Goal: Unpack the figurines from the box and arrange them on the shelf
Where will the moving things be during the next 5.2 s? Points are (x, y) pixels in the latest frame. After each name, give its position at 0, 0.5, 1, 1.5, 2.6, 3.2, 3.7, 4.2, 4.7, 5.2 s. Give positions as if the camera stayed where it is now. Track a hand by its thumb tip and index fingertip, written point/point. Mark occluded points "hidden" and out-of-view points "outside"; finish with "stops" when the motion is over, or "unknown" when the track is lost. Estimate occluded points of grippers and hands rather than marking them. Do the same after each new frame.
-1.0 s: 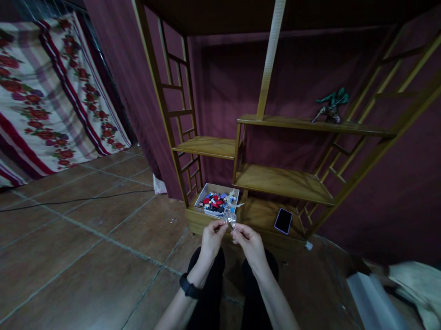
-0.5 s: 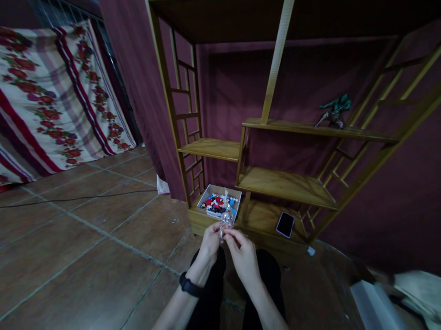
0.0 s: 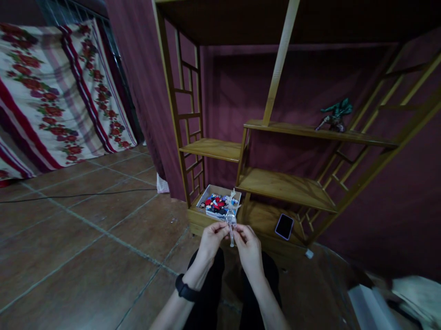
clear crystal deer figurine: (232, 218) (238, 213) (236, 211) (236, 212) (239, 213) (243, 219) (243, 221) (239, 220) (235, 220) (235, 224)
right hand: (236, 231)/(232, 228) (242, 228)/(238, 223) (252, 226)/(246, 220) (244, 227)/(242, 221) (246, 233)/(245, 226) (249, 240)/(249, 231) (244, 243)/(245, 234) (238, 243)/(238, 235) (238, 241)/(233, 237) (242, 238)/(240, 234)

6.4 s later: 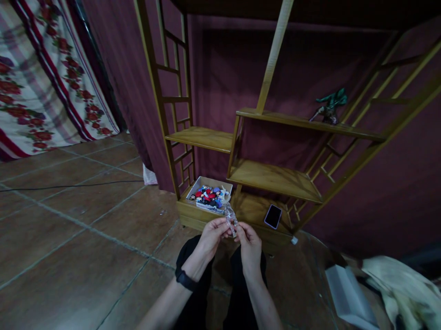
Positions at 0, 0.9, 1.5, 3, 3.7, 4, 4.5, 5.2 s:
clear crystal deer figurine: (230, 215) (232, 213) (235, 214) (242, 214) (240, 216) (242, 216) (243, 216) (248, 217)
left hand: (231, 224)/(233, 223) (231, 222)/(231, 220) (233, 226)/(232, 222) (235, 229)/(239, 222) (235, 229)/(237, 228) (235, 228)/(238, 228) (234, 229)/(238, 227) (238, 234)/(241, 228)
right hand: (240, 228)/(236, 225) (245, 227)/(240, 222) (245, 225)/(242, 216) (250, 227)/(250, 216) (249, 227)/(247, 218) (252, 228)/(248, 225) (251, 230)/(247, 226) (252, 233)/(250, 229)

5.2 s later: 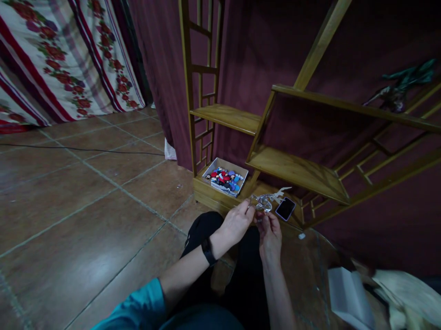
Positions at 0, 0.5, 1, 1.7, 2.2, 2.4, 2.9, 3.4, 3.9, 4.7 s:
left hand: (253, 216)/(257, 211) (257, 218)/(260, 211) (257, 216)/(260, 211) (259, 206)/(260, 204) (262, 209)/(262, 210) (263, 210)/(262, 209) (263, 212)/(263, 207) (263, 215)/(263, 209) (267, 213)/(266, 208) (264, 207)/(264, 208)

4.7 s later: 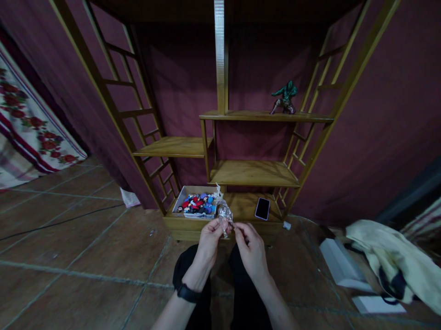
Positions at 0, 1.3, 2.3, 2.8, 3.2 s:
clear crystal deer figurine: (224, 214) (231, 205) (235, 180) (252, 148) (270, 94)
left hand: (228, 224)/(229, 224) (227, 223)/(227, 218) (234, 192)/(234, 189) (250, 164)/(247, 163) (264, 112)/(260, 113)
right hand: (239, 232)/(233, 227) (243, 221)/(239, 216) (248, 203)/(241, 197) (271, 169)/(263, 165) (280, 117)/(275, 117)

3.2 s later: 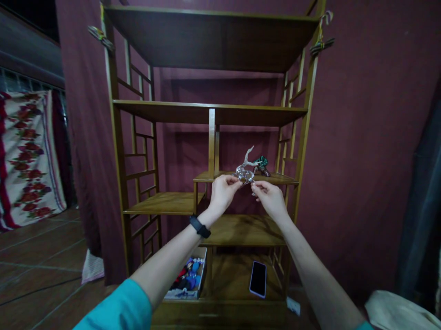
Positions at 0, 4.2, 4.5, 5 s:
clear crystal deer figurine: (245, 171) (233, 163) stops
left hand: (241, 183)/(240, 183) (231, 174)/(229, 172) stops
right hand: (254, 187)/(251, 185) (268, 171)/(271, 174) (271, 173)/(273, 173) (274, 174)/(274, 170)

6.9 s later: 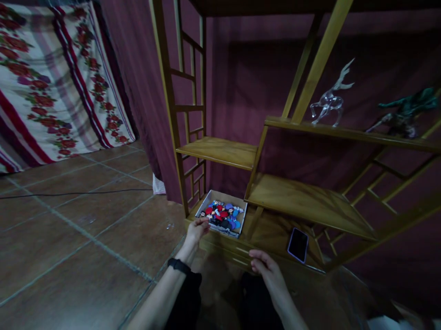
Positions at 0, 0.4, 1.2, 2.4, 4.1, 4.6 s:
left hand: (211, 223)/(209, 220) (204, 209)/(202, 208) (194, 204)/(194, 201) (201, 205)/(201, 202) (216, 219)/(216, 211) (217, 218)/(216, 211)
right hand: (255, 260)/(252, 255) (229, 219)/(228, 217) (213, 203)/(216, 200) (222, 219)/(222, 210) (230, 216)/(227, 211) (235, 216)/(233, 211)

